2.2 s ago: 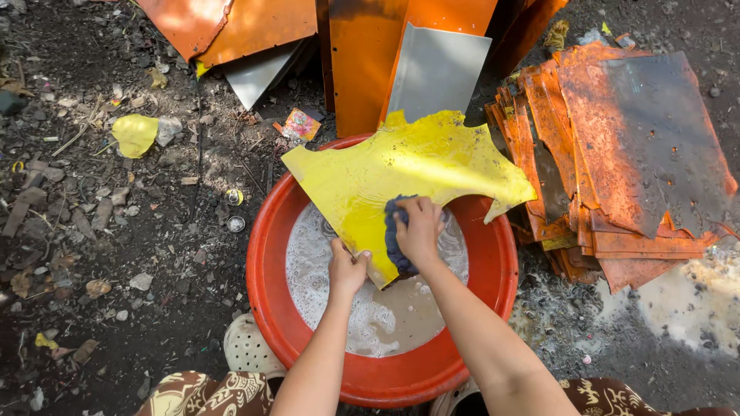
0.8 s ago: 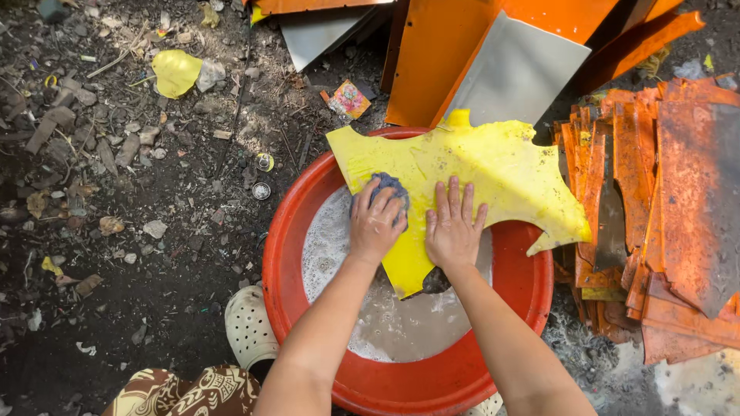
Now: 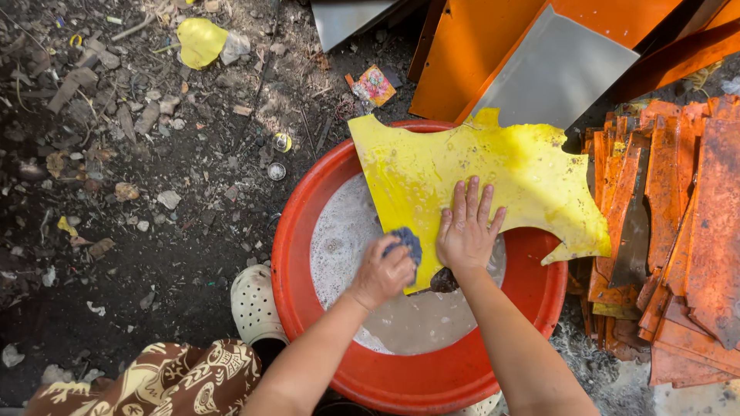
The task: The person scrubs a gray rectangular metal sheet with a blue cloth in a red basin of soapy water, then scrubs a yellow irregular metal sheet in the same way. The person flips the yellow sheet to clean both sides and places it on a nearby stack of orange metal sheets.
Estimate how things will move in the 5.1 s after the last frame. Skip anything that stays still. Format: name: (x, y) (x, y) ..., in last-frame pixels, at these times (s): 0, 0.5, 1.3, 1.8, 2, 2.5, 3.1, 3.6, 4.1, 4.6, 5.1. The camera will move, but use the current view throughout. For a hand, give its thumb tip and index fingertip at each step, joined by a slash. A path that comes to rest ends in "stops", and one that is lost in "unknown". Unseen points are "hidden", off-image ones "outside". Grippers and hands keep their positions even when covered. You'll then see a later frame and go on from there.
yellow irregular metal sheet: (468, 179) (471, 181) (474, 180) (485, 182) (486, 181) (484, 183) (487, 186) (487, 184) (491, 189) (471, 198) (393, 186)
blue cloth: (402, 248) (408, 265) (422, 258) (416, 269) (367, 253) (400, 190) hidden hidden (426, 255) (405, 326) (461, 370)
left hand: (413, 269)/(410, 264) (411, 290)/(411, 282) (429, 278)/(429, 271) (423, 289)/(420, 283) (379, 274)/(377, 275) (413, 206)/(408, 201) (400, 130)/(392, 123) (390, 117)/(382, 111) (438, 274)/(433, 255) (404, 255)/(384, 241) (285, 179)/(284, 170)
right hand: (447, 212)/(462, 182) (447, 211)/(462, 182) (448, 213)/(462, 184) (454, 211)/(472, 183) (454, 210)/(473, 183) (450, 217)/(470, 190) (449, 219)/(468, 191) (450, 220)/(467, 193) (461, 219)/(471, 190) (404, 346)/(399, 326) (467, 376)/(477, 350)

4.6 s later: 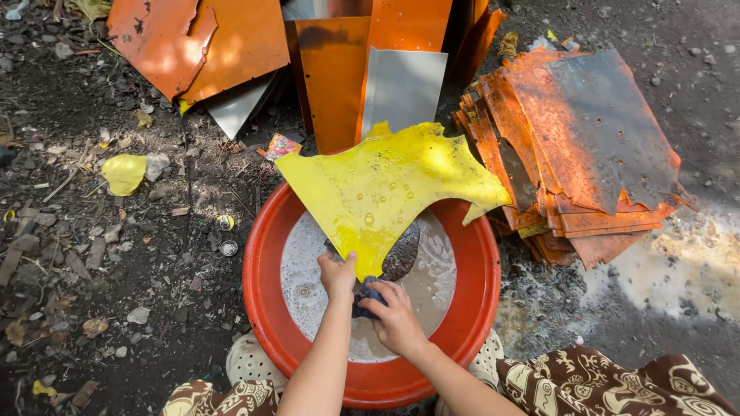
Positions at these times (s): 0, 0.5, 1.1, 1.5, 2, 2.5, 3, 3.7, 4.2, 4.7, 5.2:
yellow irregular metal sheet: (382, 185) (319, 204) (293, 190) (291, 199) (290, 191) (290, 194) (292, 197) (295, 196) (303, 195) (300, 189) (297, 188)
blue cloth: (370, 300) (428, 312) (374, 244) (374, 253) (373, 229) (355, 203) (384, 235) (377, 183) (434, 269) (407, 273) (369, 263)
left hand: (353, 253)/(333, 250) (226, 236)/(223, 230) (375, 283)/(343, 217) (377, 281)/(341, 221) (376, 284)/(343, 221) (377, 284)/(342, 224) (377, 285)/(339, 222) (379, 286)/(339, 223) (375, 268)/(348, 222) (347, 258)/(329, 250) (354, 274)/(350, 268)
right hand: (377, 317)/(364, 302) (435, 315)/(432, 291) (371, 256)/(376, 232) (366, 255)/(382, 246) (367, 237)/(381, 226) (343, 216)/(356, 205) (378, 240)/(391, 234) (374, 178)/(389, 173) (423, 302)/(424, 274) (411, 285)/(410, 265) (365, 263)/(369, 253)

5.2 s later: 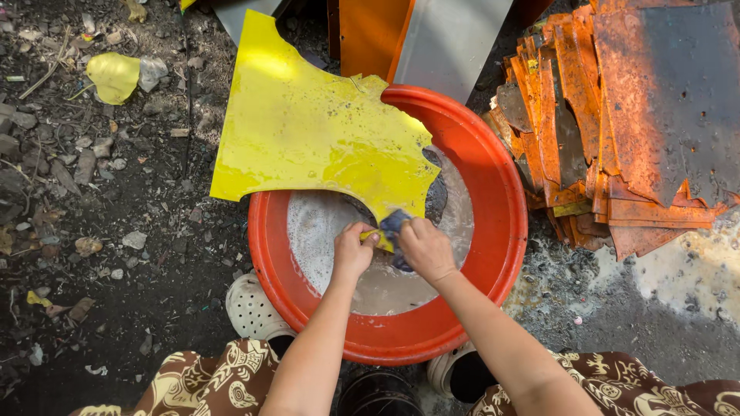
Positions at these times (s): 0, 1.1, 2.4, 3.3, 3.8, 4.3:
blue cloth: (397, 231) (439, 253) (394, 218) (462, 243) (405, 184) (414, 150)
left hand: (374, 237)/(369, 230) (381, 233)/(363, 217) (375, 199)/(396, 159) (387, 208)/(393, 162) (401, 233)/(372, 168) (406, 239)/(372, 173)
right hand: (392, 230)/(398, 220) (415, 288)/(424, 252) (377, 244)/(361, 234) (467, 233)/(472, 225) (390, 195)/(389, 172) (411, 156)/(412, 146)

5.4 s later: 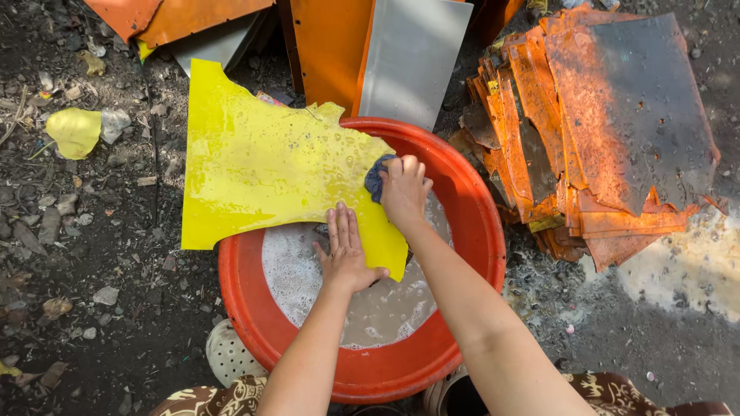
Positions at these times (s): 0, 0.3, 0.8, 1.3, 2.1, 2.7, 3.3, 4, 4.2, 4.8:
yellow irregular metal sheet: (287, 168) (297, 165) (304, 164) (340, 163) (360, 168) (363, 171) (359, 177) (350, 180) stops
blue cloth: (380, 177) (442, 213) (424, 291) (419, 245) (363, 232) (427, 213) (382, 216) (383, 111) (367, 177) (407, 158)
left hand: (388, 269)/(347, 203) (388, 270)/(345, 236) (350, 255)/(340, 258) (367, 277)/(338, 264) (354, 258)/(313, 245) (334, 257)/(297, 236) (378, 248)/(348, 185) (387, 262)/(351, 196) (387, 261)/(348, 196) (389, 263)/(352, 202)
right hand: (386, 176)/(390, 168) (454, 209)/(459, 201) (431, 287)/(427, 268) (427, 266)/(423, 243) (356, 257)/(353, 241) (427, 222)/(425, 210) (374, 235)/(374, 214) (368, 132)/(375, 121) (362, 188)/(356, 170) (405, 182)/(406, 173)

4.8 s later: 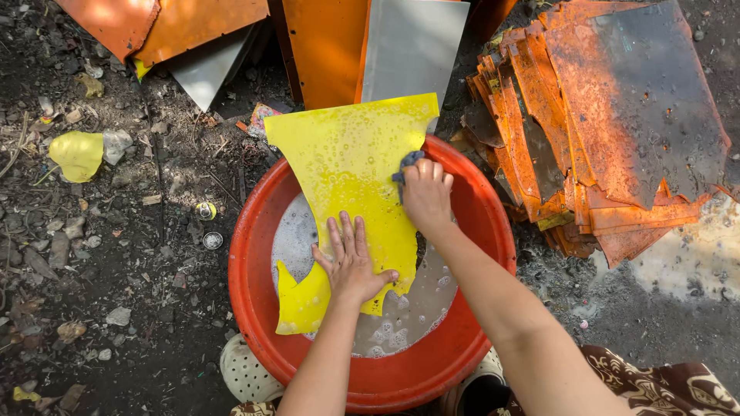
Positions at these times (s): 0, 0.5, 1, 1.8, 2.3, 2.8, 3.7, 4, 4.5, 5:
yellow irregular metal sheet: (350, 199) (360, 196) (368, 192) (371, 163) (370, 160) (369, 164) (358, 178) stops
blue cloth: (408, 171) (411, 242) (452, 267) (377, 276) (402, 273) (428, 255) (396, 266) (363, 219) (390, 203) (397, 185)
left hand: (394, 277)/(355, 217) (390, 256)/(363, 216) (355, 269)/(336, 235) (363, 279)/(347, 265) (365, 279)/(342, 269) (361, 284)/(340, 272) (373, 273)/(338, 215) (372, 267)/(322, 214) (375, 276)/(326, 217) (378, 278)/(326, 216)
right hand: (407, 195)/(407, 186) (401, 256)/(401, 238) (440, 297)/(440, 272) (377, 289)/(373, 269) (394, 274)/(398, 269) (435, 254)/(442, 247) (415, 263)/(409, 252) (352, 235)/(348, 213) (380, 219)/(374, 199) (381, 210)/(379, 189)

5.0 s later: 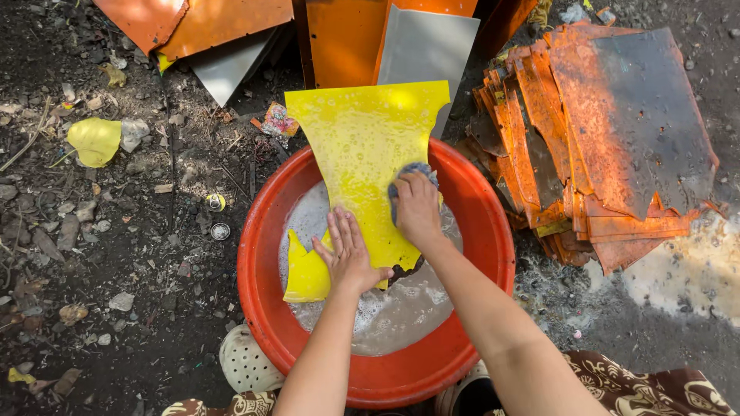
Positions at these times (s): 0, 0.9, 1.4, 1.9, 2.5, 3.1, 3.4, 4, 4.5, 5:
yellow irregular metal sheet: (370, 179) (398, 210) (392, 213) (397, 212) (402, 227) (427, 243) (481, 256) (444, 238) (416, 217) (408, 205)
blue cloth: (412, 187) (443, 239) (425, 221) (457, 190) (479, 263) (471, 311) (527, 313) (505, 255) (458, 287) (431, 270)
left hand: (391, 277)/(343, 215) (396, 276)/(360, 223) (422, 296)/(385, 224) (423, 297)/(385, 224) (418, 313)/(393, 247) (381, 321)/(403, 297) (403, 316)/(432, 300) (388, 258)/(381, 243) (348, 241)/(323, 225) (398, 266)/(366, 220)
right hand: (395, 211)/(394, 191) (442, 235)/(452, 223) (421, 230)/(417, 210) (455, 195)/(455, 180) (481, 238)/(488, 230) (468, 281)/(461, 277) (530, 275)/(516, 264) (507, 228)/(498, 226) (440, 319)/(435, 288) (443, 270)/(429, 244)

